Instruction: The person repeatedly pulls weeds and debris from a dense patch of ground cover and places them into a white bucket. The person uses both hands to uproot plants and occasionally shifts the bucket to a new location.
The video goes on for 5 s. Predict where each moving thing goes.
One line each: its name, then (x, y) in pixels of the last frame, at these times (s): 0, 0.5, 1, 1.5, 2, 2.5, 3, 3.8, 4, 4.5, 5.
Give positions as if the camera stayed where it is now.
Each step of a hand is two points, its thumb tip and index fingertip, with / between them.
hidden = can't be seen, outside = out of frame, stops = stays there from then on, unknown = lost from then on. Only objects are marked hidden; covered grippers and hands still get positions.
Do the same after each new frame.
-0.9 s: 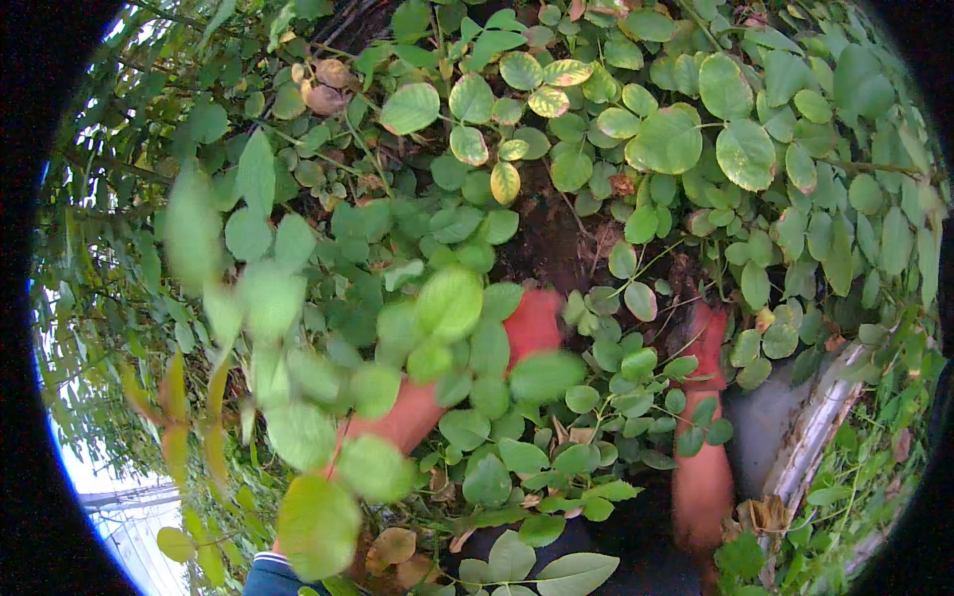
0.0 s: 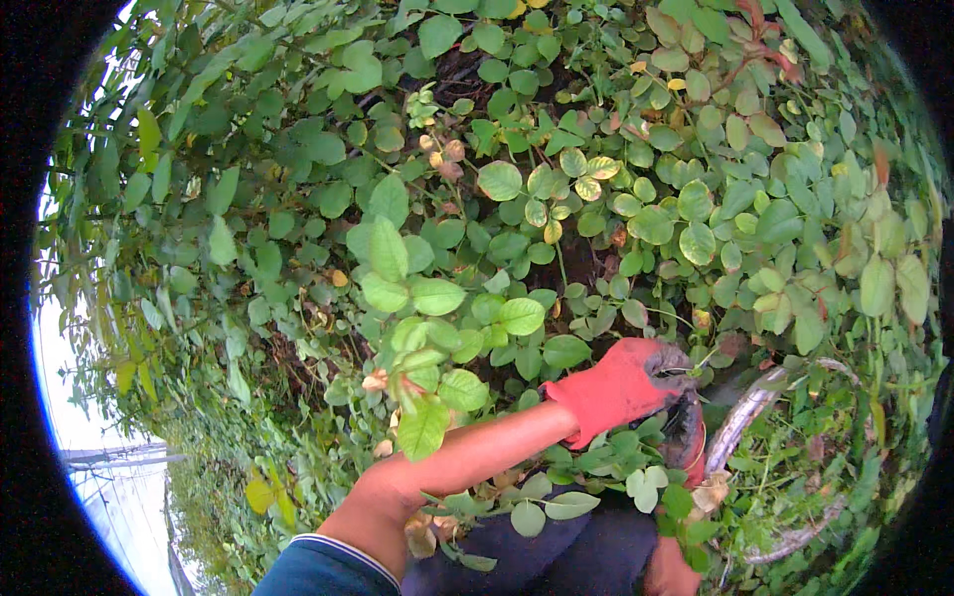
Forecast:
bunch of long-stemmed weeds: (690, 378) (649, 424) (610, 429) (606, 433) (619, 464) (709, 540) hidden (794, 499) (769, 474) hidden hidden
small leafy weed clump: hidden hidden hidden (461, 248) (433, 284) (718, 515) hidden (789, 495) (766, 471) hidden hidden
left hand: (678, 385)/(676, 368) (590, 290)/(587, 283) (504, 239)/(503, 237) (468, 281)/(468, 280) (461, 334)/(459, 330) (680, 553)/(692, 532) unknown
right hand: (688, 398)/(671, 384) (662, 458)/(646, 451) (615, 479)/(597, 470) (616, 483)/(590, 474) (625, 512)/(612, 501) (724, 547)/(719, 539) unknown

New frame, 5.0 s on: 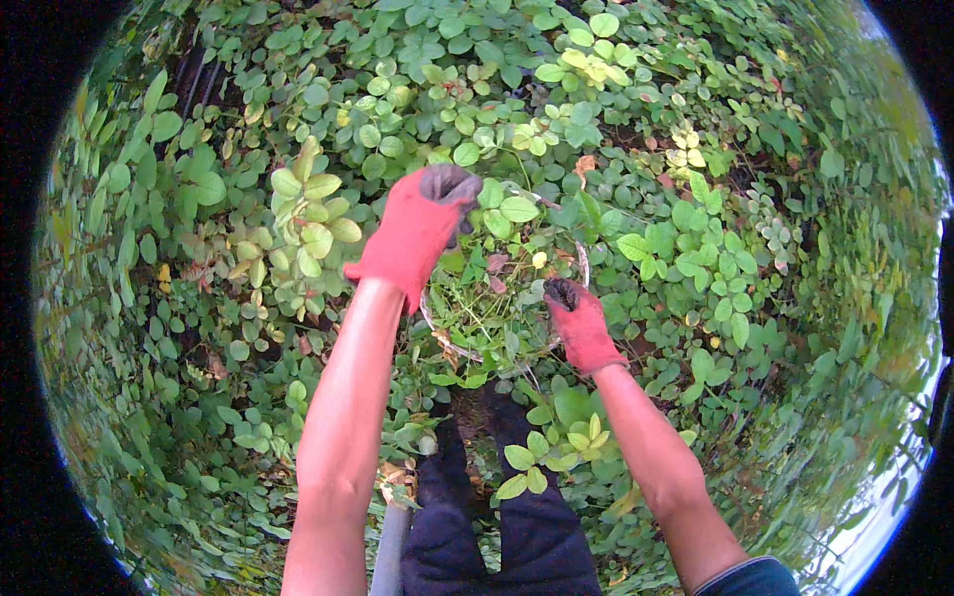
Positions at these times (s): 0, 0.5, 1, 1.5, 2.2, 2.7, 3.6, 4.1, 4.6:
white bucket: (504, 280) (504, 280) (504, 280) (492, 279) (567, 360) (537, 201) (517, 161) stops
green leafy rose sprig: (495, 201) (483, 237) (457, 260) hidden hidden hidden hidden hidden hidden
rose branch with yellow-green leaves: (306, 216) (306, 216) (306, 216) (306, 216) (301, 178) (296, 192) hidden hidden hidden
left hand: (477, 186)/(472, 187) (463, 265)/(474, 262) (443, 291)/(448, 290) (324, 325)/(320, 334) (231, 202)/(247, 211) (248, 180)/(254, 179) (454, 332)/(450, 314) (353, 347)/(344, 339) (352, 332)/(348, 319)
right hand: (547, 299)/(550, 287) (483, 300)/(494, 264) (470, 312)/(467, 295) (566, 308)/(575, 305) (619, 401)/(620, 393) (592, 269)/(582, 269) (557, 290)/(567, 284) (588, 410)/(588, 403) (556, 329)/(553, 304)

